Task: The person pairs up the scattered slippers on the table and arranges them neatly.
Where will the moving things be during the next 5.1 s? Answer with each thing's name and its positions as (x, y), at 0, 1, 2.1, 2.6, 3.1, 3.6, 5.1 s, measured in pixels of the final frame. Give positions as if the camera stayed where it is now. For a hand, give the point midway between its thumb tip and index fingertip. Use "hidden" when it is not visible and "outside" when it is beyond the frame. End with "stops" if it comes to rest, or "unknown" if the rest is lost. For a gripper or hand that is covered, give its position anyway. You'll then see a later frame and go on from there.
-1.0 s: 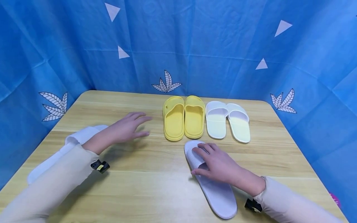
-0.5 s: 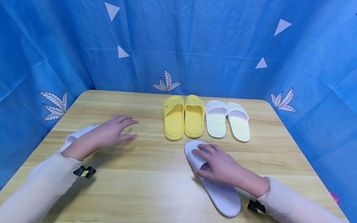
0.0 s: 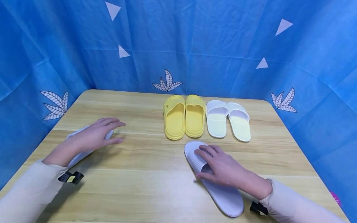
pale lavender ribbed slipper: (214, 179) (214, 180) (211, 178) (208, 177) (201, 176) (193, 173) (166, 163)
pale lavender ribbed slipper: (75, 152) (74, 153) (73, 153) (73, 154) (74, 154) (78, 154) (88, 153)
left hand: (120, 133) (93, 143) (88, 146) (88, 146) (89, 146) (94, 144) (102, 141)
right hand: (193, 164) (193, 167) (191, 171) (187, 173) (181, 171) (172, 168) (146, 151)

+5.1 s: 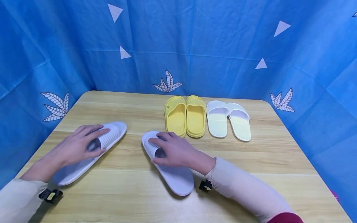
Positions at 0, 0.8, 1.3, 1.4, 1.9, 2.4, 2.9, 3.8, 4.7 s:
pale lavender ribbed slipper: (168, 163) (160, 155) (157, 150) (157, 149) (155, 143) (153, 137) (154, 132) (153, 126) (150, 119)
pale lavender ribbed slipper: (91, 152) (95, 149) (97, 147) (98, 147) (101, 143) (107, 138) (111, 134) (117, 126) (125, 120)
left hand: (104, 141) (107, 136) (109, 134) (110, 134) (113, 130) (118, 125) (121, 121) (125, 114) (131, 107)
right hand: (148, 151) (141, 142) (139, 136) (139, 135) (139, 129) (138, 122) (139, 119) (140, 112) (141, 106)

